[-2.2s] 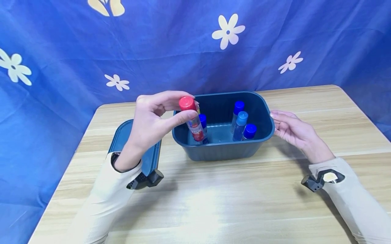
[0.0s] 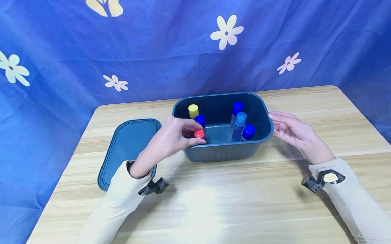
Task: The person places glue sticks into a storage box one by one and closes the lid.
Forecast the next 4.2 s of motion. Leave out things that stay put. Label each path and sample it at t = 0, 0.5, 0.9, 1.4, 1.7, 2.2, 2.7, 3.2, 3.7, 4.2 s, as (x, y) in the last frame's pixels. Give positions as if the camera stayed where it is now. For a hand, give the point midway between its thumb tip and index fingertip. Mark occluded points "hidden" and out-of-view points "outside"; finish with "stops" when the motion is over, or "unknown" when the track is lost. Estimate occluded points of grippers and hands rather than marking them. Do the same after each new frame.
left hand: (195, 139) (195, 138) (195, 138) (194, 140) (194, 140) (194, 138) (135, 129) (83, 155) (95, 166) (88, 165)

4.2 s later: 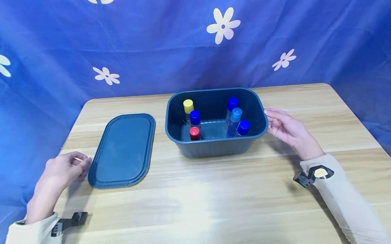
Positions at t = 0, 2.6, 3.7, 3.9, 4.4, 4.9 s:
dark teal storage box lid: (123, 149) hidden (121, 121) (128, 122) (130, 100) (147, 85)

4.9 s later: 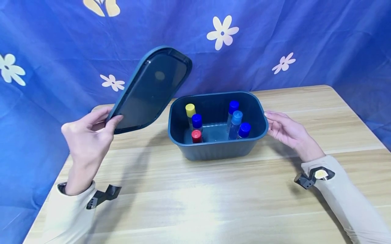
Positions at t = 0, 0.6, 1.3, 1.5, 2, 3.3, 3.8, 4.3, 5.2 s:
dark teal storage box lid: (150, 90) (163, 89) (190, 95) (196, 98) (208, 107) (219, 113) (220, 115) stops
left hand: (107, 110) (119, 108) (140, 109) (148, 111) (165, 118) (182, 130) (184, 136) (190, 143) (177, 121)

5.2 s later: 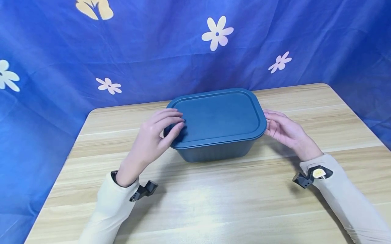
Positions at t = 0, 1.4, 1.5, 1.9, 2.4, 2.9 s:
left hand: (172, 123) (165, 111) (165, 112) (166, 112) stops
right hand: (252, 114) (241, 100) (240, 100) stops

